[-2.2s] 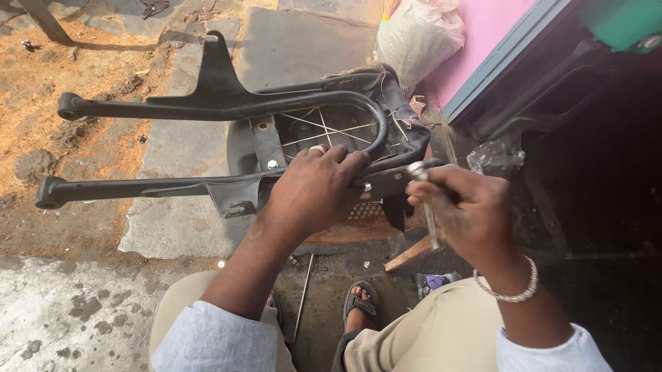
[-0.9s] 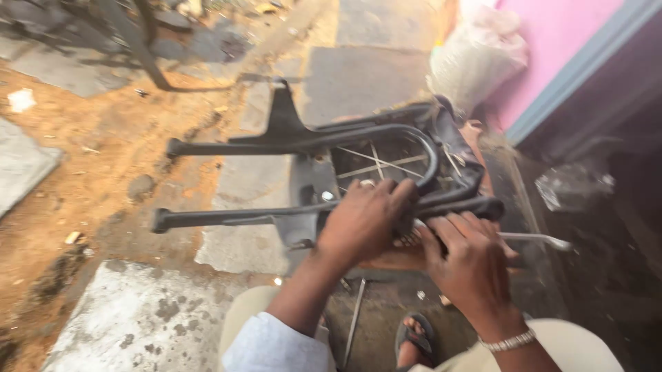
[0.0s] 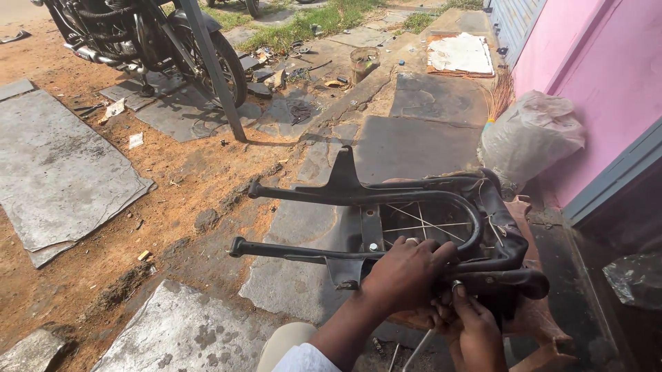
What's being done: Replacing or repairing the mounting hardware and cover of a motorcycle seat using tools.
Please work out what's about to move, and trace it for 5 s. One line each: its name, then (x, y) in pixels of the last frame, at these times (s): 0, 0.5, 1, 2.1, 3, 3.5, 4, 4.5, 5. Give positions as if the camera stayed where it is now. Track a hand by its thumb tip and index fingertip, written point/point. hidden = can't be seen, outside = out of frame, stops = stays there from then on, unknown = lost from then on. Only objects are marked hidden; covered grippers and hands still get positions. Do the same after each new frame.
black motorcycle seat with metal frame: (398, 227) (402, 227) (398, 227) (391, 212) (395, 213) (391, 217) stops
silver ring spanner: (431, 330) (423, 326) (424, 336) (493, 288) (437, 322) (442, 308) (518, 288) (508, 291) (481, 314)
left hand: (436, 294)/(447, 254) (437, 285)/(440, 258) (430, 291)/(437, 268) (431, 276)/(435, 251) (430, 273)/(438, 246) (434, 284)/(444, 253) (431, 275)/(443, 252) (434, 276)/(445, 252) (434, 284)/(444, 253)
right hand: (463, 292)/(453, 302) (454, 289)/(439, 294) (433, 296)/(413, 294) (451, 274)/(455, 275) (467, 285)/(446, 292) (453, 287)/(439, 298) (452, 279)/(464, 275) (456, 282)/(464, 278) (451, 294)/(447, 294)

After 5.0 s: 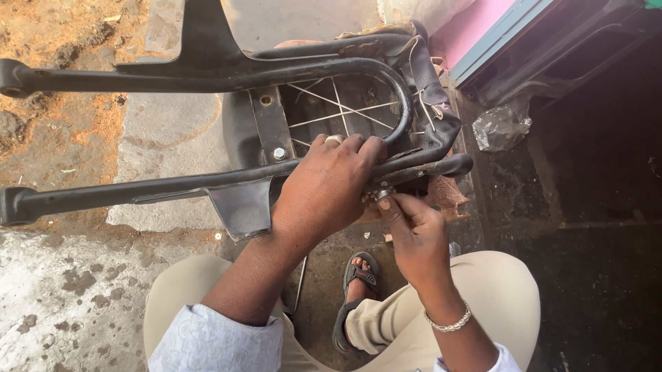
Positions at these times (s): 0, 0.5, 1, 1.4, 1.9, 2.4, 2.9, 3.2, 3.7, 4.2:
black motorcycle seat with metal frame: (300, 119) (299, 120) (299, 132) (305, 137) (308, 133) (310, 125) (310, 112) (310, 111) stops
silver ring spanner: (414, 217) (434, 195) (396, 222) (391, 216) (393, 216) (394, 212) (464, 172) (402, 187) (480, 193) (512, 154)
left hand: (363, 195)/(373, 157) (359, 189)/(362, 165) (361, 193)/(365, 167) (366, 198)/(368, 172) (371, 209)/(388, 169) (368, 200)/(379, 154) (369, 176)/(376, 155) (380, 186)/(377, 152) (370, 181)/(394, 147) (379, 158)/(386, 128)
right hand: (382, 202)/(375, 200) (391, 190)/(396, 189) (390, 224)/(387, 222) (392, 211)/(398, 207) (394, 212)/(391, 208) (392, 211)/(394, 208) (400, 182)/(412, 174) (401, 187)/(386, 191) (422, 198)/(432, 189) (396, 176)/(419, 184)

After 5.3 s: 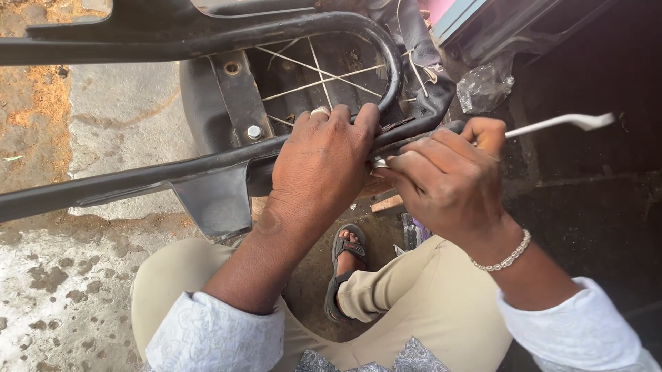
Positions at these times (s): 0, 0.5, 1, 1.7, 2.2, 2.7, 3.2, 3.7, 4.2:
black motorcycle seat with metal frame: (279, 91) (275, 90) (279, 93) (280, 93) (279, 90) (278, 108) (284, 112) (291, 104) (291, 107)
silver ring spanner: (505, 135) (389, 178) (486, 152) (458, 157) (421, 171) (508, 141) (496, 148) stops
left hand: (369, 148)/(360, 123) (363, 146)/(357, 120) (370, 153)/(358, 126) (367, 148)/(360, 129) (378, 160)/(358, 128) (350, 171)/(353, 136) (351, 164)/(347, 154) (374, 174)/(354, 145) (373, 181)/(355, 147)
right hand: (380, 166)/(398, 171) (374, 168)/(378, 169) (381, 165)/(391, 167) (380, 166)/(391, 164) (371, 170)/(384, 166) (512, 135)/(517, 150) (513, 140)/(497, 153) (506, 141)/(499, 159) (502, 137)/(497, 152)

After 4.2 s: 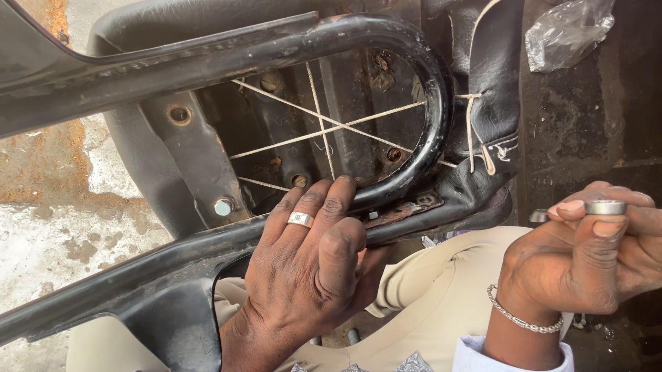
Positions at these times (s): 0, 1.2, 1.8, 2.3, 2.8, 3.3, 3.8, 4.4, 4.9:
silver ring spanner: (588, 210) (569, 221) (556, 218) (555, 218) (553, 216) (553, 215) (547, 217) (539, 217) (536, 219)
left hand: (382, 253)/(354, 224) (398, 254)/(374, 183) (400, 253)/(368, 163) (399, 252)/(371, 168) (401, 246)/(367, 165) (404, 248)/(367, 163) (404, 244)/(366, 162) (402, 245)/(367, 162) (395, 246)/(369, 165)
right hand: (610, 206)/(592, 213) (606, 207)/(601, 216) (595, 202)/(589, 213) (596, 202)/(585, 212) (591, 201)/(585, 212) (597, 200)/(587, 210) (589, 200)/(580, 211) (583, 201)/(572, 209) (584, 201)/(568, 211)

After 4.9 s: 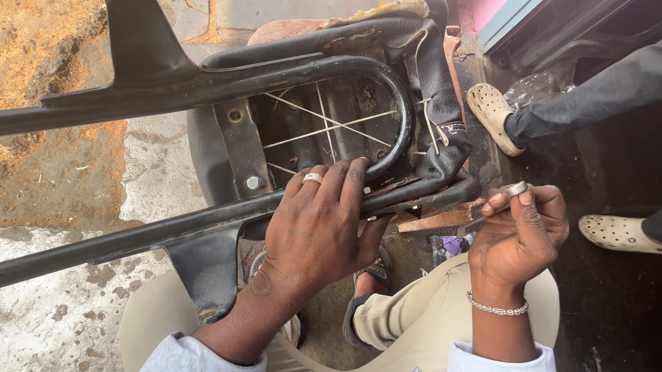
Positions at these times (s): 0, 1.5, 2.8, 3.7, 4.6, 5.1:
black motorcycle seat with metal frame: (281, 142) (284, 157) (278, 123) (279, 118) stops
silver ring spanner: (494, 209) (492, 206) (479, 202) (471, 202) (484, 189) (490, 189)
left hand: (379, 223)/(355, 159) (379, 237)/(360, 178) (358, 200)/(368, 160) (363, 199)/(364, 154) (364, 195)/(365, 157) (369, 193)/(358, 160)
right hand: (526, 190)/(517, 200) (527, 189)/(515, 195) (500, 194)/(493, 200) (487, 192)/(480, 200) (456, 178)/(471, 149) (454, 177)/(469, 140)

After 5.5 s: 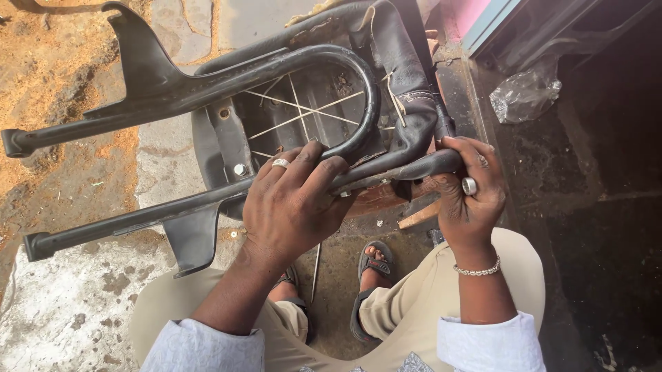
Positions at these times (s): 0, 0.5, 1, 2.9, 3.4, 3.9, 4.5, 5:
black motorcycle seat with metal frame: (267, 129) (260, 129) (263, 117) hidden hidden (385, 152) (258, 130) (231, 132)
silver ring spanner: (468, 188) (453, 216) (424, 206) (376, 361) (387, 361) (384, 360) hidden hidden
left hand: (351, 195)/(341, 162) (354, 185)/(356, 143) (371, 169)/(372, 132) unknown
right hand: (430, 177)/(447, 139) (409, 188)/(418, 182) (384, 168)/(399, 160) (400, 337)/(397, 339) (398, 326)/(399, 333) (391, 320)/(396, 330) (440, 295)/(448, 287) (387, 210)/(390, 190)

